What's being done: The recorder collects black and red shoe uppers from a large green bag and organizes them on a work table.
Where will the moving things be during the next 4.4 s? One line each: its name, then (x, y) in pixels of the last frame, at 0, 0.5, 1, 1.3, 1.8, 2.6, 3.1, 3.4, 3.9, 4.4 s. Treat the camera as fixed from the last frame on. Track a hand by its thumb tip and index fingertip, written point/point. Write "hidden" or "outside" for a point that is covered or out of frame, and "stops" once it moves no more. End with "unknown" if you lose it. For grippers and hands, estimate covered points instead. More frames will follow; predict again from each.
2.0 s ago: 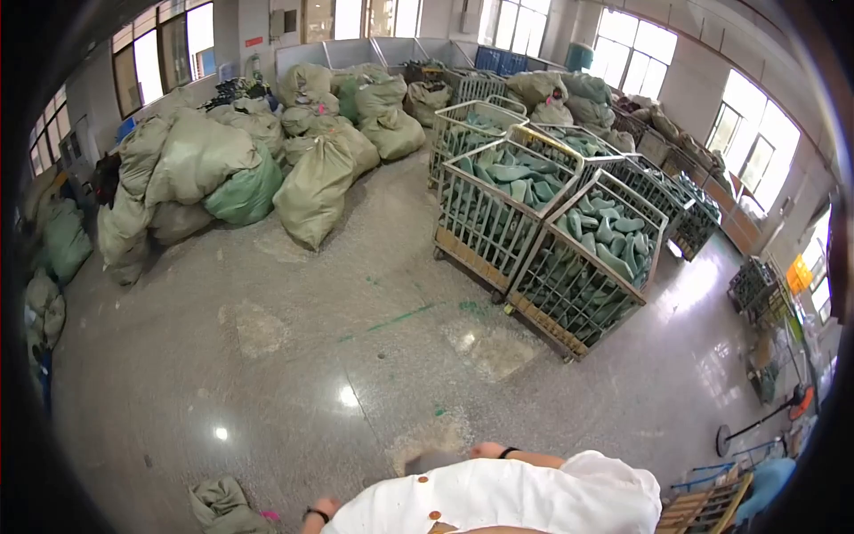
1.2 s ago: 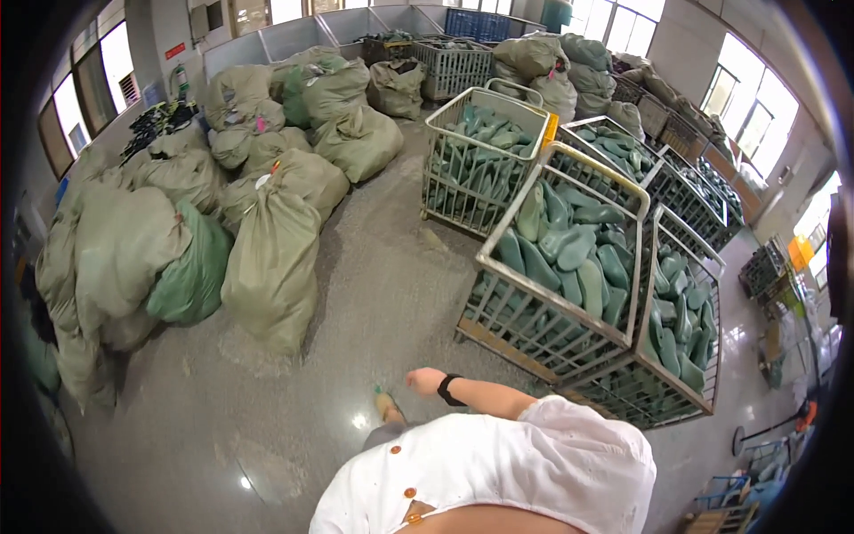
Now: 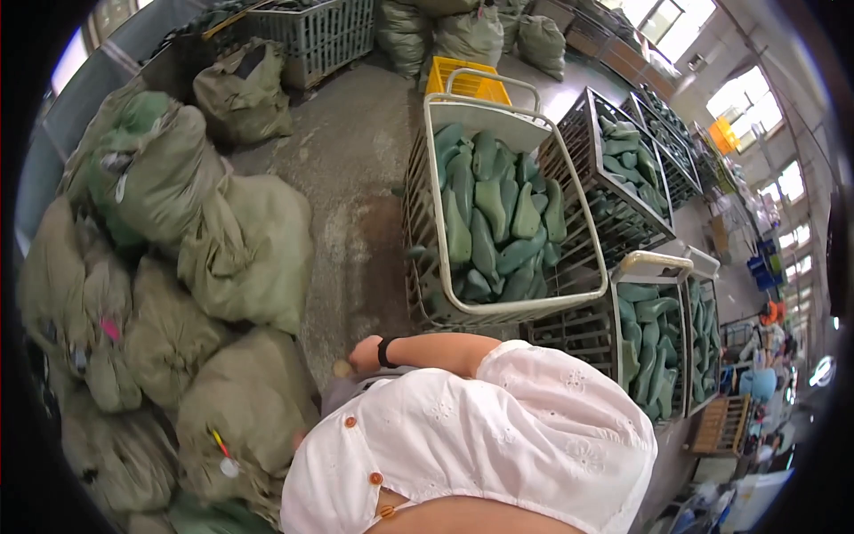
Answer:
bundle of black and red shoe uppers: hidden hidden hidden hidden hidden hidden (252, 75) (241, 52) (244, 41) (237, 60)
left hand: (287, 410)/(284, 407) (241, 215)/(240, 215) (263, 203)/(264, 206) (268, 108)/(268, 109) (235, 90)/(230, 96) (202, 67)/(202, 68) (257, 70)/(254, 73) (254, 52)/(242, 49) (252, 39)/(248, 42) (250, 29)/(244, 33)
right hand: (361, 365)/(360, 363) (354, 237)/(356, 241) (357, 154)/(358, 159) (341, 104)/(342, 108) (295, 72)/(294, 75) (254, 67)/(246, 66) (265, 68)/(262, 69) (256, 42)/(254, 39) (239, 41)/(237, 44) (239, 82)/(232, 87)

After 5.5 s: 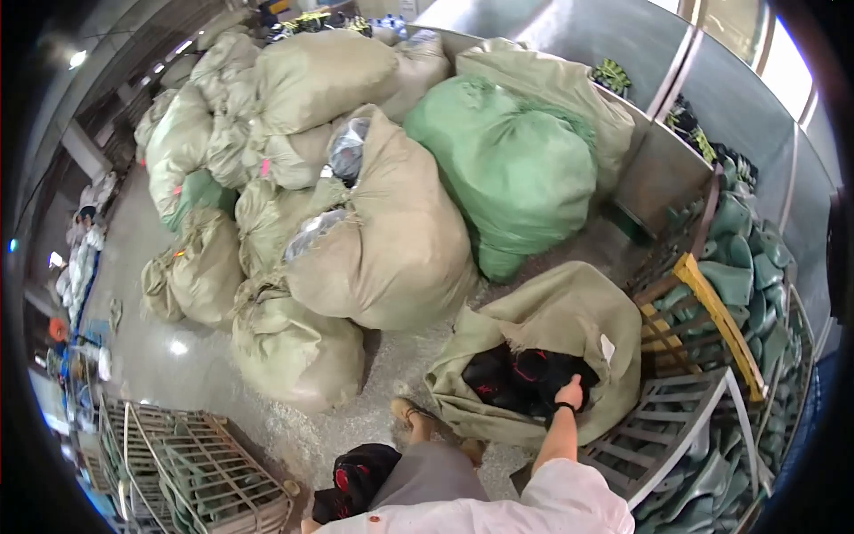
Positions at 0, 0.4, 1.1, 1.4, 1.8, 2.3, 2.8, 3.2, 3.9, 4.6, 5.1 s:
bundle of black and red shoe uppers: (355, 483) (360, 491) (361, 509) (313, 513) (233, 510) (259, 492) (321, 456) (333, 452) (278, 471) (182, 489) (144, 420)
bundle of black and red shoe uppers: (534, 378) (534, 367) (534, 414) (364, 502) (262, 504) (308, 504) (362, 494) (387, 478) (334, 485) (173, 444) (131, 378)
bundle of black and red shoe uppers: hidden hidden hidden hidden (533, 375) (533, 375) (533, 375) (536, 373) (477, 391) (246, 348) (125, 308)
left hand: (347, 529)/(332, 521) (350, 533)/(330, 533) (321, 521)/(312, 514) (291, 511)/(278, 502) outside/(256, 516) (287, 530)/(268, 507) (302, 516)/(306, 503) (336, 527)/(336, 510) (300, 513)/(290, 496) (173, 445)/(159, 423) (132, 377)/(126, 362)
right hand: (569, 381)/(573, 375) (573, 360)/(574, 361) (608, 402)/(606, 398) (489, 496)/(486, 490) (292, 503)/(294, 501) outside/(284, 530) (475, 409)/(479, 402) (513, 372)/(525, 375) (614, 399)/(596, 360) (267, 320)/(265, 280) (127, 297)/(124, 274)

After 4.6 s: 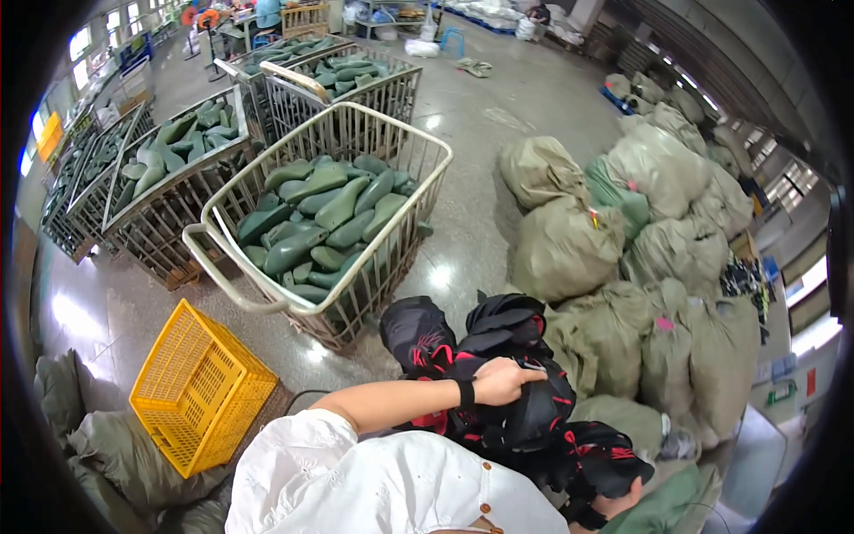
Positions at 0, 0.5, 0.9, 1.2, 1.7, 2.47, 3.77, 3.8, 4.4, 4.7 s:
bundle of black and red shoe uppers: (424, 344) (484, 240) (493, 150) (481, 139) (479, 94) (459, 50) (431, 13) (430, 13) (423, 14) (421, 16)
bundle of black and red shoe uppers: (514, 380) (548, 262) (555, 183) (536, 155) (511, 93) (487, 37) outside outside (436, 2) (433, 7)
bundle of black and red shoe uppers: (594, 461) (633, 275) (625, 189) (599, 146) (561, 77) (528, 45) (471, 17) (470, 16) (448, 9) (438, 23)
left hand: (516, 385)/(547, 376) (555, 260)/(571, 252) (561, 172)/(576, 164) (543, 144)/(552, 139) (516, 93)/(522, 89) (458, 53)/(459, 51) (429, 13)/(426, 12) (428, 12)/(424, 11) (419, 12)/(416, 12) (419, 12)/(415, 12)
right hand: (628, 517)/(647, 511) (656, 314)/(673, 306) (649, 215)/(664, 212) (621, 152)/(628, 149) (585, 80)/(580, 78) (543, 48)/(541, 50) (482, 14)/(480, 15) (480, 14)/(479, 15) (456, 4)/(455, 4) (447, 25)/(447, 26)

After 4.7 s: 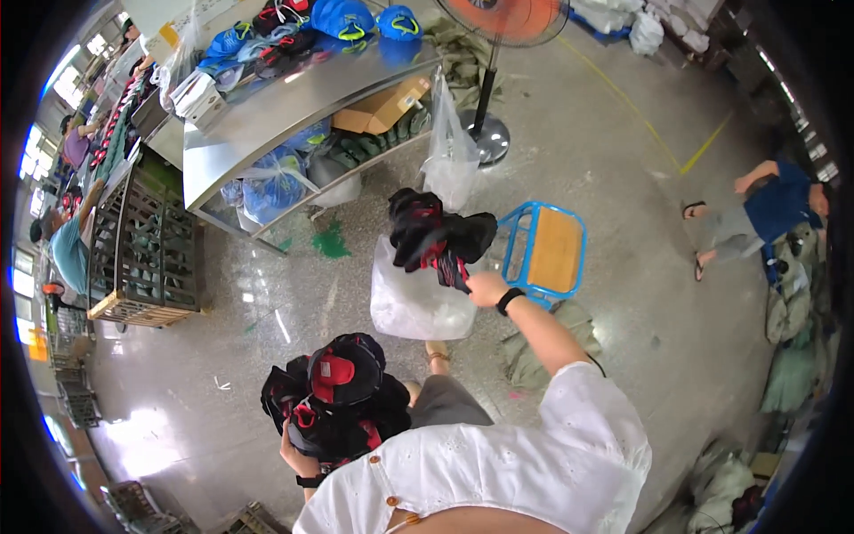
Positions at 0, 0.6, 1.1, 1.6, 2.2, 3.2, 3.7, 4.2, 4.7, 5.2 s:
bundle of black and red shoe uppers: (327, 380) (336, 320) (323, 247) (305, 339) (293, 450) (209, 359) (144, 152) (228, 118) (229, 114) (194, 113)
bundle of black and red shoe uppers: (354, 427) (378, 398) (343, 329) (408, 360) (462, 200) (437, 274) (446, 250) stops
bundle of black and red shoe uppers: (438, 238) (431, 272) (431, 272) (431, 272) (431, 272) hidden hidden hidden hidden hidden
left hand: (305, 430)/(289, 418) (288, 369)/(285, 355) (285, 308)/(290, 295) (251, 397)/(252, 389) (281, 509)/(289, 506) (166, 400)/(163, 387) (80, 170)/(80, 152) (198, 196)/(186, 182) (213, 190)/(205, 172) (234, 161)/(224, 132)
right hand: (472, 295)/(474, 290) (407, 371)/(391, 343) (365, 320)/(365, 274) (410, 300)/(392, 281) (457, 217)/(477, 208) (385, 310)/(387, 292) (188, 141)/(181, 133) (290, 174)/(303, 168) (280, 90)/(287, 74) (232, 106)/(227, 94)

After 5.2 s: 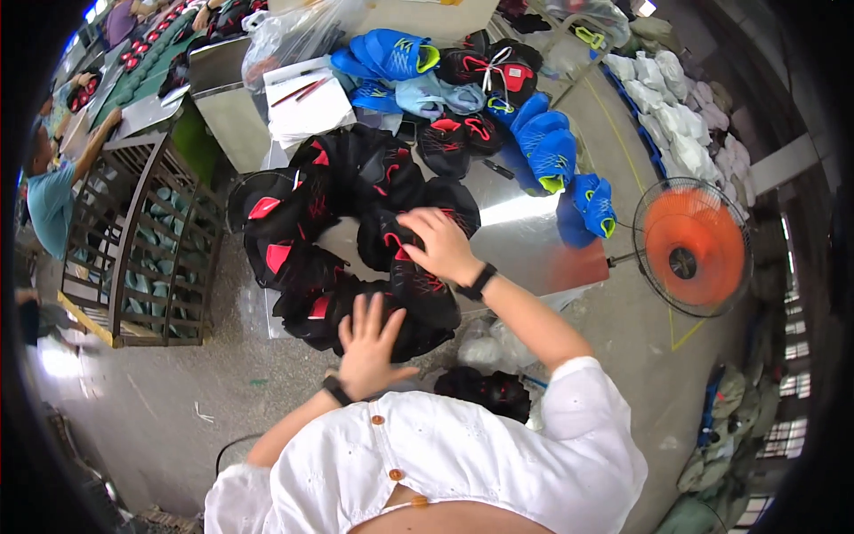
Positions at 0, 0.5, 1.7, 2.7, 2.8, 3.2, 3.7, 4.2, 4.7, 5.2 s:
bundle of black and red shoe uppers: (350, 240) (355, 245) (357, 243) (359, 205) (356, 207) (382, 209) (402, 233) stops
left hand: (407, 367)/(398, 309) (348, 326)/(369, 309) (341, 340)/(346, 308) (297, 235)/(294, 214) (288, 240)/(283, 223) (325, 183)/(335, 154) (338, 218)/(326, 221) (376, 206)/(372, 178) (308, 173)/(301, 174) (385, 198)/(385, 182)
right hand: (409, 248)/(407, 219) (500, 256)/(502, 247) (490, 270)/(496, 256) (370, 167)/(360, 122) (388, 164)/(379, 124) (445, 202)/(414, 159) (443, 195)/(434, 181) (425, 195)/(425, 192) (435, 205)/(427, 197) (490, 184)/(494, 171)

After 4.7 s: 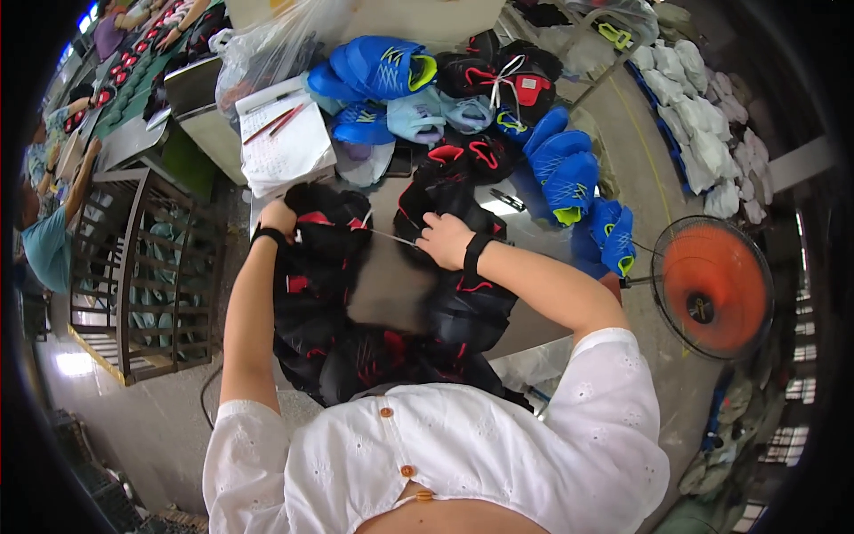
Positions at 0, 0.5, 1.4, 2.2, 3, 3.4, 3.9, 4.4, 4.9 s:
bundle of black and red shoe uppers: (387, 294) (386, 299) (363, 296) (363, 296) (363, 296) (353, 289) (365, 273) (376, 263) (372, 294)
small black thread snips: (507, 200) (484, 202) (405, 233) (392, 223) (348, 208) (339, 206) (330, 243) (288, 336) hidden
white tie string: (387, 236) (395, 241) (386, 231) (380, 221) (332, 218) (331, 229) (310, 248) (298, 261) (205, 256)
left hand: (285, 222)/(278, 222) (369, 251)/(368, 232) (368, 231)/(364, 230) (373, 221)/(371, 220) (332, 242)/(327, 226) (320, 262)/(324, 245) (348, 260)/(332, 249) (347, 230)/(337, 225) (274, 252)/(279, 234)
right hand: (425, 255)/(417, 243) (490, 212)/(495, 196) (418, 240)/(422, 235) (411, 219)/(413, 217) (337, 206)/(341, 219) (324, 203)/(331, 225) (307, 243)/(330, 266) (254, 336)/(271, 342) (425, 383)/(412, 367)

